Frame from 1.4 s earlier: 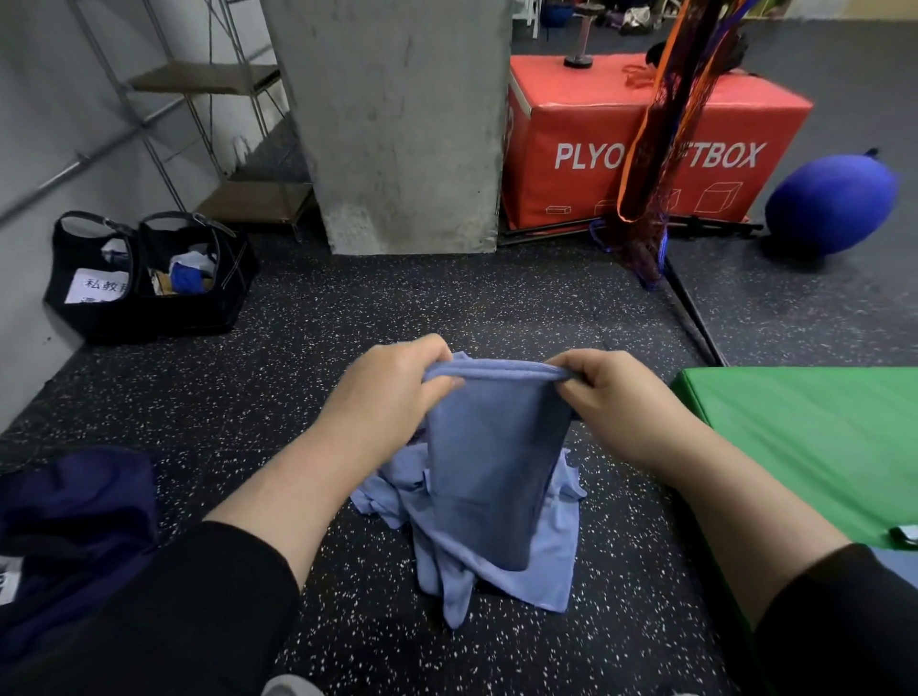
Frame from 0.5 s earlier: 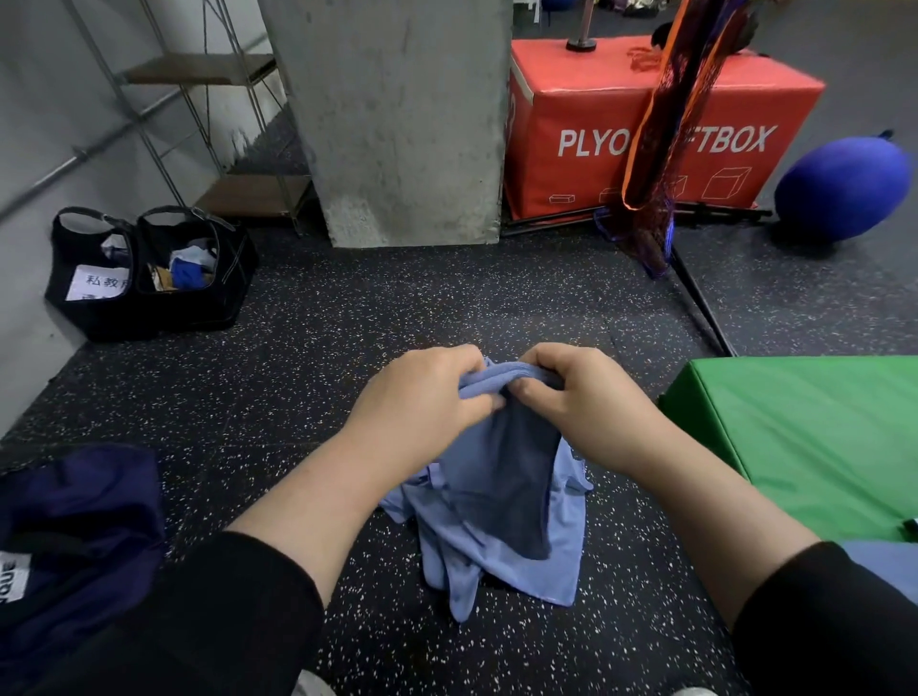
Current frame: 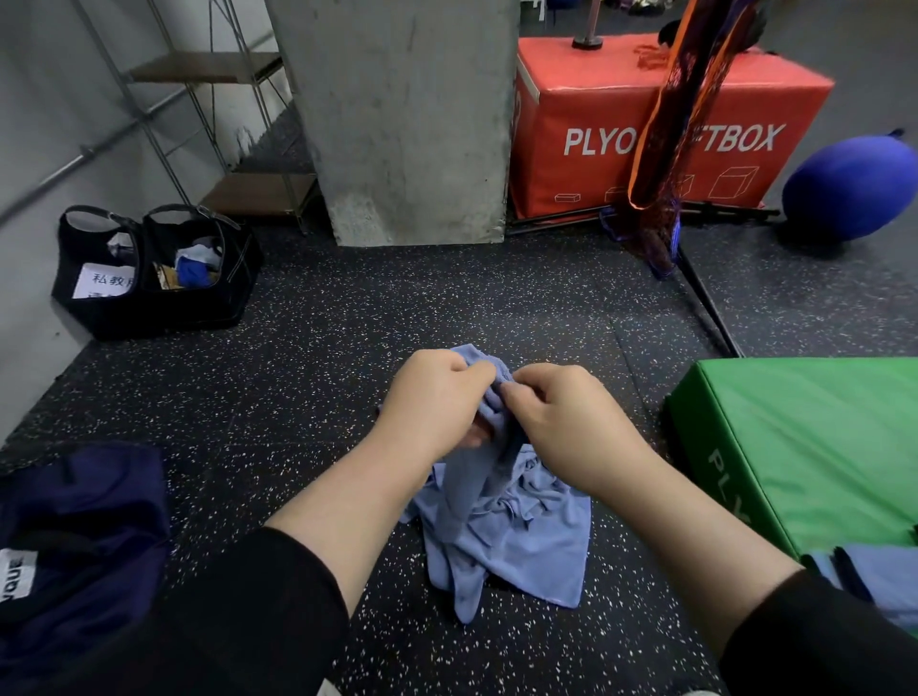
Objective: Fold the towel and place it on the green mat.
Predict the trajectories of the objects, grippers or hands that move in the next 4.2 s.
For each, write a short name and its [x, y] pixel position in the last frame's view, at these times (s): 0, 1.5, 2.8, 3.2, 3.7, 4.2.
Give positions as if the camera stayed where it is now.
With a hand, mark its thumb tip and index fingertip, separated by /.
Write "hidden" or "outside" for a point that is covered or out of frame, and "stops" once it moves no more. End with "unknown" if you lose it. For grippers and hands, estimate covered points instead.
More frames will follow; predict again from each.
blue towel: [480, 445] [556, 397] [863, 616] [907, 606] [909, 583] outside
left hand: [483, 377]/[479, 405] [481, 502]/[477, 493] [878, 634]/[871, 616] outside outside [782, 523]/[755, 502]
right hand: [505, 384]/[532, 418] [678, 307]/[657, 305] outside outside outside [872, 488]/[866, 485]

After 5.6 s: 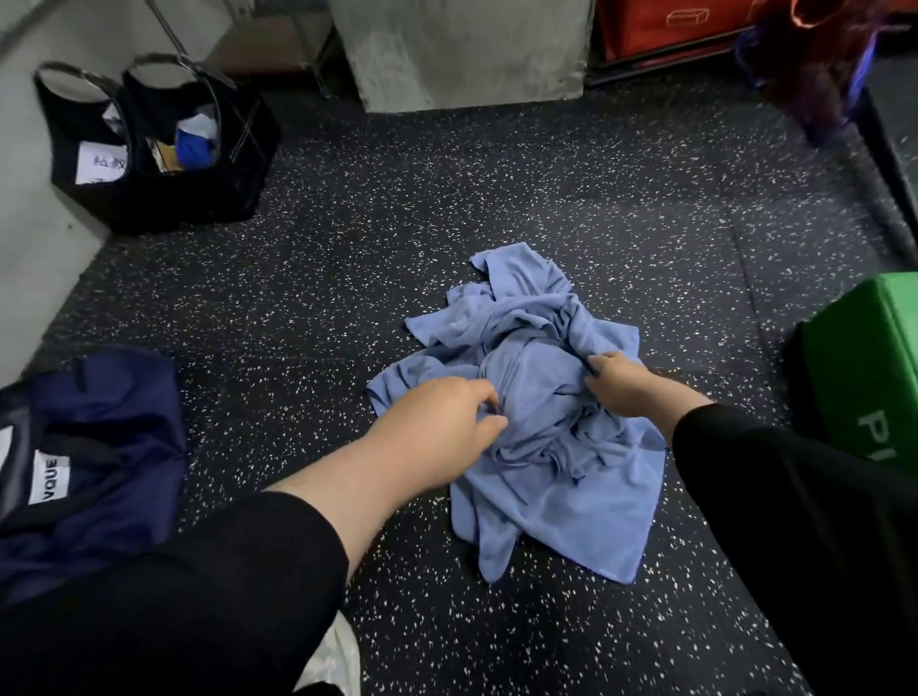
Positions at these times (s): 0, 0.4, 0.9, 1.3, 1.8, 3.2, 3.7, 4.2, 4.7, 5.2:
blue towel: [542, 352] [556, 310] [610, 426] [560, 441] [423, 554] [315, 428] [489, 526] [506, 550] [425, 405] [468, 485]
left hand: [504, 414]/[493, 410] [502, 372]/[495, 354] [638, 457]/[577, 415] [487, 328]/[458, 410] [562, 193]/[498, 343] outside/[6, 72] [496, 273]/[403, 370] [464, 266]/[499, 173] [227, 153]/[263, 197] [365, 251]/[313, 314]
right hand: [587, 375]/[592, 373] [614, 245]/[600, 226] [729, 226]/[696, 212] [743, 339]/[746, 326] [548, 388]/[519, 327] [483, 375]/[574, 420] [524, 291]/[574, 330] [503, 341]/[537, 386] [570, 337]/[630, 396] [567, 382]/[659, 408]

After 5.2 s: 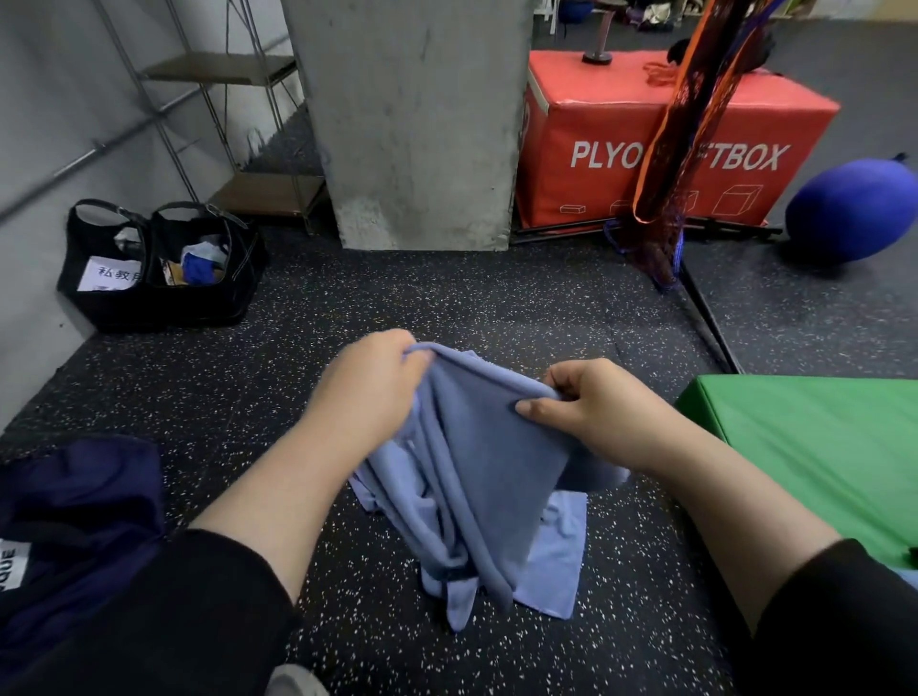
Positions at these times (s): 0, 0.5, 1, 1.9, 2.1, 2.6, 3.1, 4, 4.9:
blue towel: [473, 459] [488, 453] [466, 448] [462, 460] [461, 471] [473, 455] [518, 396] [486, 474] [485, 448]
left hand: [422, 352]/[399, 380] [472, 380]/[457, 404] [454, 382]/[441, 396] [423, 368]/[420, 377] [438, 360]/[438, 369] [486, 367]/[493, 376] [538, 426]/[555, 448] [449, 439]/[414, 451] [337, 380]/[341, 394]
right hand: [516, 407]/[552, 416] [502, 415]/[529, 412] [517, 415]/[536, 405] [522, 377]/[523, 393] [517, 377]/[527, 396] [508, 399]/[491, 381] [536, 373]/[530, 368] [591, 365]/[568, 372] [626, 377]/[613, 381]

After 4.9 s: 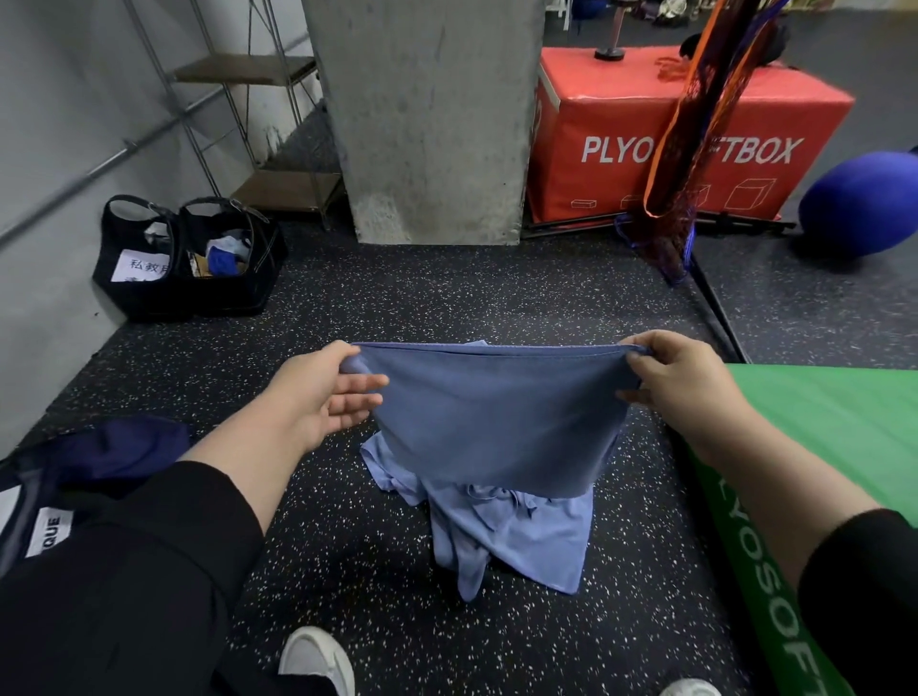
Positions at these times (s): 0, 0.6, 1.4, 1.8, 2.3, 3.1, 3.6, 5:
blue towel: [495, 416] [487, 413] [500, 407] [507, 393] [464, 416] [550, 427] [527, 441] [504, 389]
left hand: [359, 353]/[364, 365] [326, 375]/[342, 373] [348, 372]/[372, 364] [361, 334]/[360, 343] [460, 315]/[462, 325] [509, 412]/[506, 404] [498, 416]/[478, 413] [386, 312]/[372, 334]
right hand: [627, 352]/[614, 355] [613, 344]/[595, 341] [638, 341]/[621, 335] [651, 340]/[636, 335] [599, 361]/[605, 321] [534, 337]/[546, 358] [555, 329]/[548, 336] [627, 305]/[615, 312]

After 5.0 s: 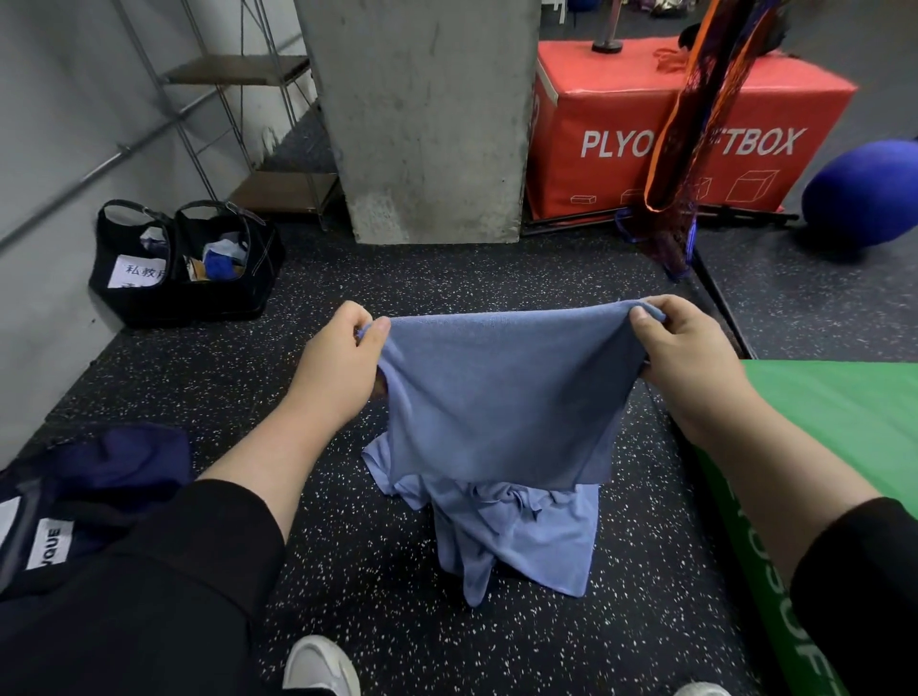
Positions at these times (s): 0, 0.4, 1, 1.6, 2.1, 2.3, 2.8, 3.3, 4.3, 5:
blue towel: [506, 395] [503, 394] [498, 396] [486, 407] [481, 396] [478, 390] [486, 411] [487, 426] [517, 405] [502, 391]
left hand: [383, 317]/[370, 340] [371, 332]/[367, 363] [369, 334]/[371, 335] [366, 362]/[374, 337] [345, 352]/[351, 353] [343, 336]/[349, 338] [370, 359]/[376, 355] [486, 340]/[488, 344] [500, 411]/[494, 373] [461, 335]/[440, 347]
right hand: [632, 305]/[620, 313] [620, 312]/[608, 315] [614, 309]/[602, 313] [610, 326]/[598, 327] [610, 336]/[597, 346] [615, 330]/[604, 341] [601, 343]/[590, 348] [528, 353]/[515, 363] [548, 350]/[518, 347] [577, 337]/[550, 337]

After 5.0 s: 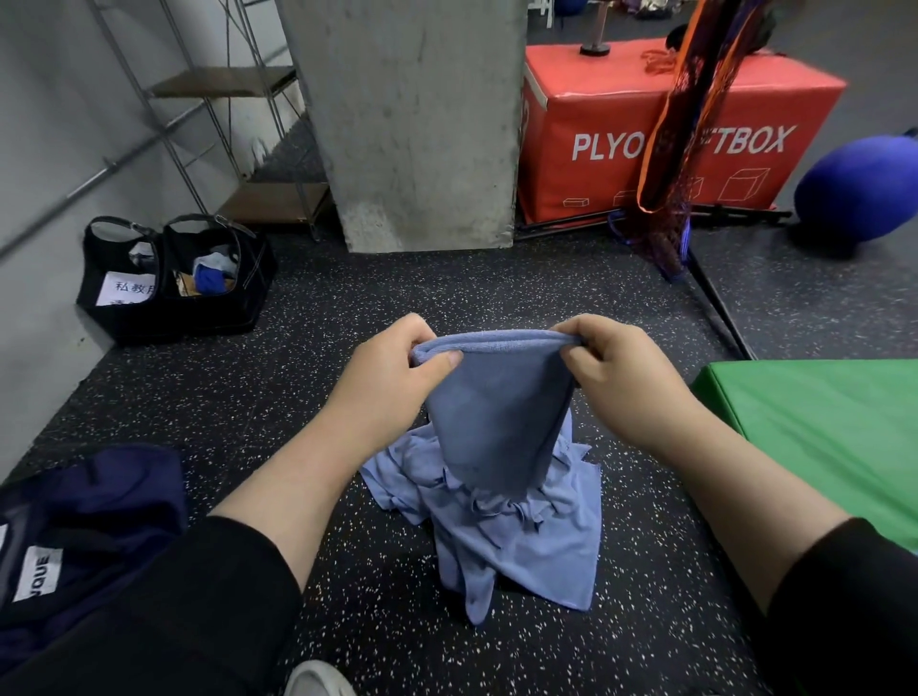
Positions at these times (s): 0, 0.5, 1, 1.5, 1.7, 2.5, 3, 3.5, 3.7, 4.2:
blue towel: [498, 409] [518, 436] [473, 454] [484, 417] [506, 412] [532, 423] [523, 450] [597, 428] [714, 465] outside
left hand: [454, 352]/[432, 365] [501, 390]/[489, 382] [465, 390]/[461, 402] [467, 352]/[519, 370] [456, 346]/[479, 359] [530, 475]/[528, 442] [453, 543]/[453, 526] [469, 483]/[474, 467] [577, 487]/[581, 475] [899, 585]/[906, 575]
right hand: [574, 351]/[546, 351] [561, 344]/[531, 344] [501, 382]/[510, 393] [480, 387]/[504, 392] [536, 364]/[525, 367] [585, 310]/[576, 311] [652, 338]/[639, 336] [779, 364]/[773, 361] outside outside

